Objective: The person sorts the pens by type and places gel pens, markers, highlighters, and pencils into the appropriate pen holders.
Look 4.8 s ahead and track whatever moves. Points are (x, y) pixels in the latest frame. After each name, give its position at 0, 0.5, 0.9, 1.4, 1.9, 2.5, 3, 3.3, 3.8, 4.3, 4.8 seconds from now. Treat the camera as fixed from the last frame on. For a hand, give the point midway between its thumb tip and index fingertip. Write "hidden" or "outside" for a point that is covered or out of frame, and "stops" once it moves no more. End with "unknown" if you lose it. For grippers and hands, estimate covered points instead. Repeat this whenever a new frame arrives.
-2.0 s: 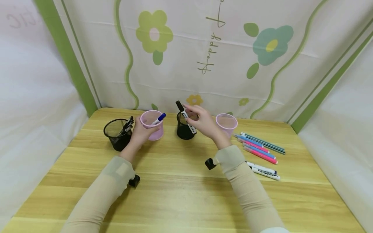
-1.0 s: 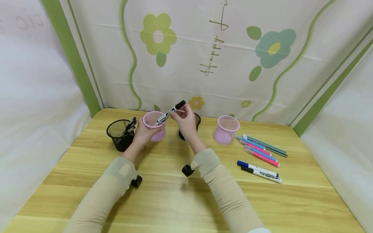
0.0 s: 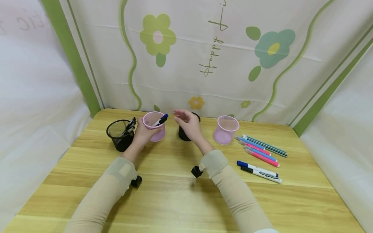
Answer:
white marker with blue cap: (258, 169) (258, 169) (258, 169) (258, 169) (258, 169) (258, 169) (258, 169) (257, 168) (257, 165) (257, 163) (256, 161)
right hand: (174, 114) (182, 118) (188, 129) (209, 135) (230, 147) (243, 157) (250, 164) (250, 164) (250, 163) (253, 162) (254, 158)

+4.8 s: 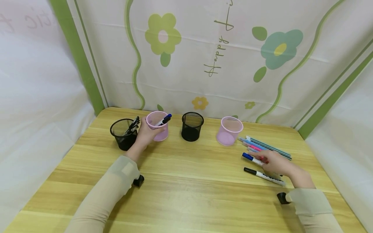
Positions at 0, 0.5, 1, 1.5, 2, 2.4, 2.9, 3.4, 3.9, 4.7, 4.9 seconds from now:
white marker with blue cap: (261, 163) (258, 156) (253, 149) (245, 143) (233, 137) (224, 133) (210, 125) (195, 121) (187, 114) (170, 115) (163, 120)
right hand: (257, 160) (253, 153) (248, 148) (242, 143) (229, 133) (220, 129) (208, 121) (194, 115) (186, 110) (170, 115) (167, 115)

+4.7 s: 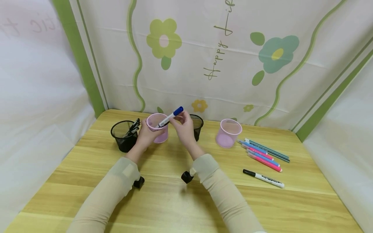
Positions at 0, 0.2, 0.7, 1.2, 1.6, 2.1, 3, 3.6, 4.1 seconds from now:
white marker with blue cap: (170, 117) (164, 122) (162, 124) stops
right hand: (171, 116) (168, 117) (173, 115) (179, 117) (184, 126) (201, 133) (236, 151) (248, 165) (255, 175)

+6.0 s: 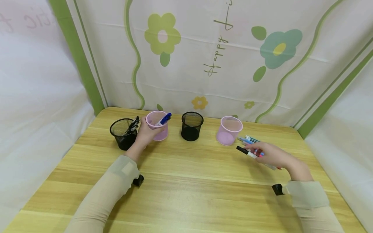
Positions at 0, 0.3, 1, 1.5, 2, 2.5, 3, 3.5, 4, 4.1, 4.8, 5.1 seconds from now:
white marker with black cap: (256, 157) (251, 153) (238, 146) (225, 140) (212, 133) (196, 125) (182, 116) (169, 109) (159, 121) stops
right hand: (250, 155) (246, 150) (233, 144) (220, 138) (206, 130) (193, 121) (182, 110) (169, 106) (166, 108) (167, 108) (174, 110) (179, 110)

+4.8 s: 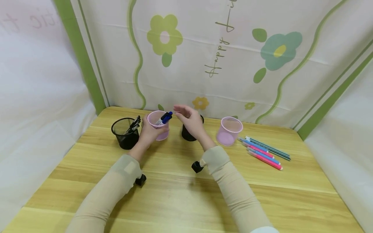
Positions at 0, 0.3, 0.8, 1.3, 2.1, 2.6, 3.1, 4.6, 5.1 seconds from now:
pink highlighter: (266, 161) (266, 161) (266, 161) (266, 161) (266, 161) (266, 161) (266, 161) (265, 158) (266, 150)
left hand: (156, 121) (159, 115) (171, 110) (189, 120) (188, 124) (186, 123) (188, 124) (191, 123) (192, 124)
right hand: (175, 110) (180, 110) (195, 112) (222, 115) (253, 133) (258, 149) (260, 156) (263, 157) (263, 149)

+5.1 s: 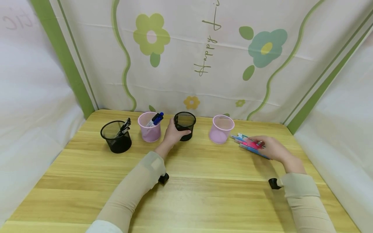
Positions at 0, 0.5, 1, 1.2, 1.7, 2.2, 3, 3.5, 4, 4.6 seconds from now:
pink highlighter: (256, 146) (257, 141) (247, 132) (241, 128) (221, 118) (207, 112) (197, 115) (187, 123) stops
right hand: (255, 145) (253, 138) (243, 126) (238, 122) (219, 112) (208, 104) (200, 110) (200, 112) (200, 112) (211, 111)

